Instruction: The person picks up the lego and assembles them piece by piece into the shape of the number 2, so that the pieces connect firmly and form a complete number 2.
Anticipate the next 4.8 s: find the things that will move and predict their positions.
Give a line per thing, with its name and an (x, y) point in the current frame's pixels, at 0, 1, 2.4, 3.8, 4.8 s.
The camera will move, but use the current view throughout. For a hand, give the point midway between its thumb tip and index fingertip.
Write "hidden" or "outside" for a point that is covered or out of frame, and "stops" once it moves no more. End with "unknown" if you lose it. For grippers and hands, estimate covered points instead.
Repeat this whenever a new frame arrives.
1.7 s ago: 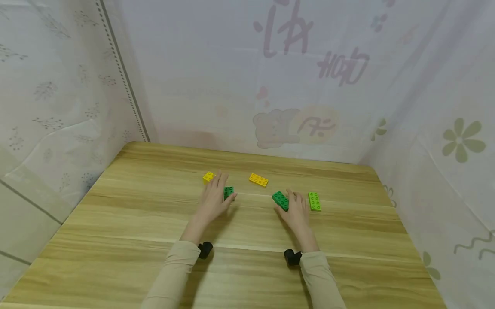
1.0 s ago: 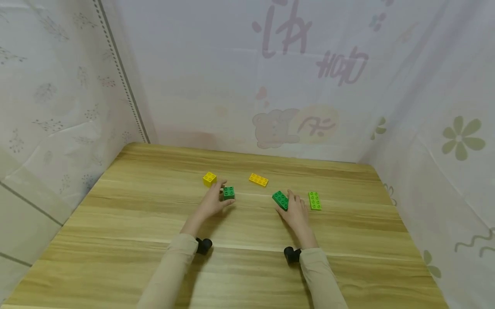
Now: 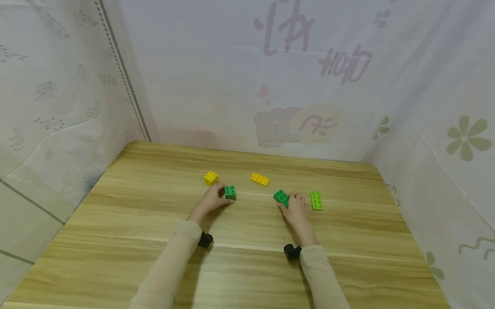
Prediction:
dark green flat rectangular lego plate: (282, 198) (272, 202) (259, 224) stops
dark green square lego brick: (230, 192) (231, 192) (237, 190) (242, 192) (247, 215)
left hand: (224, 197) (226, 197) (233, 193) (238, 197) (243, 221)
right hand: (278, 200) (267, 204) (251, 226) stops

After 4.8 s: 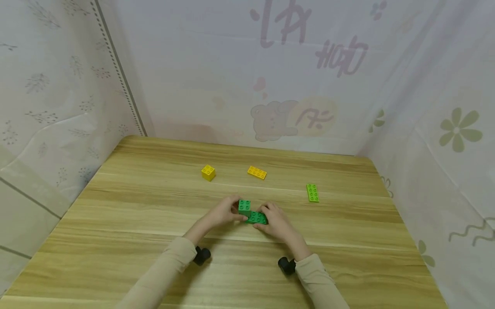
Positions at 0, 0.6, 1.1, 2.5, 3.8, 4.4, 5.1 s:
right hand: (249, 221) (249, 221) (249, 221) (249, 220) (249, 220) (252, 215) (257, 183)

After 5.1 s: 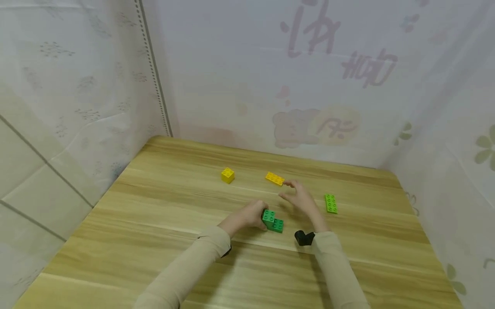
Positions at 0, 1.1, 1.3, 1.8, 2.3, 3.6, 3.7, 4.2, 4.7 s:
yellow flat rectangular lego plate: (275, 179) (275, 178) (275, 178) (275, 179) (281, 180) (287, 196) (286, 198) (283, 208) (278, 214)
right hand: (276, 189) (271, 178) (271, 178) (270, 180) (275, 182) (280, 198) (280, 199) (277, 210) (271, 216)

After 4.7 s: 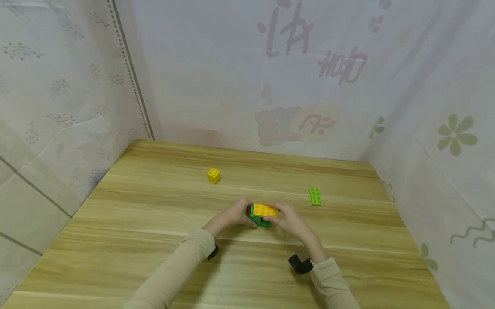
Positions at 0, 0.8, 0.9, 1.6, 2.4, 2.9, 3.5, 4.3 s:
left hand: (250, 221) (250, 221) (250, 221) (250, 221) (251, 214) (247, 215) (215, 176) (210, 175)

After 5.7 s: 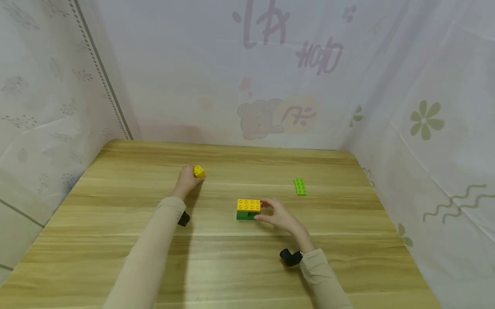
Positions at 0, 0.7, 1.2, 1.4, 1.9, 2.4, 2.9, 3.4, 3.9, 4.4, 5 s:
yellow square lego brick: (199, 172) (204, 170) (229, 178) (239, 183) (253, 194) (254, 197) stops
left hand: (192, 175) (199, 175) (225, 181) (236, 187) (250, 200) (251, 203) (251, 206) stops

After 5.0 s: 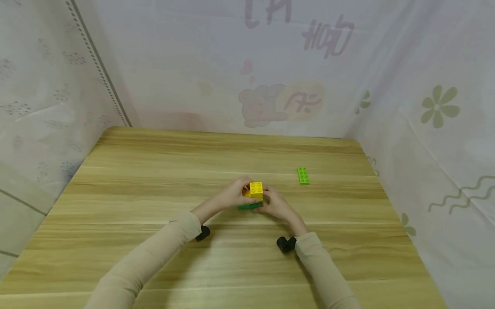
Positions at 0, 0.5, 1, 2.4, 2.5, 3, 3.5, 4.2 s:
right hand: (248, 203) (247, 203) (247, 203) (250, 190) stops

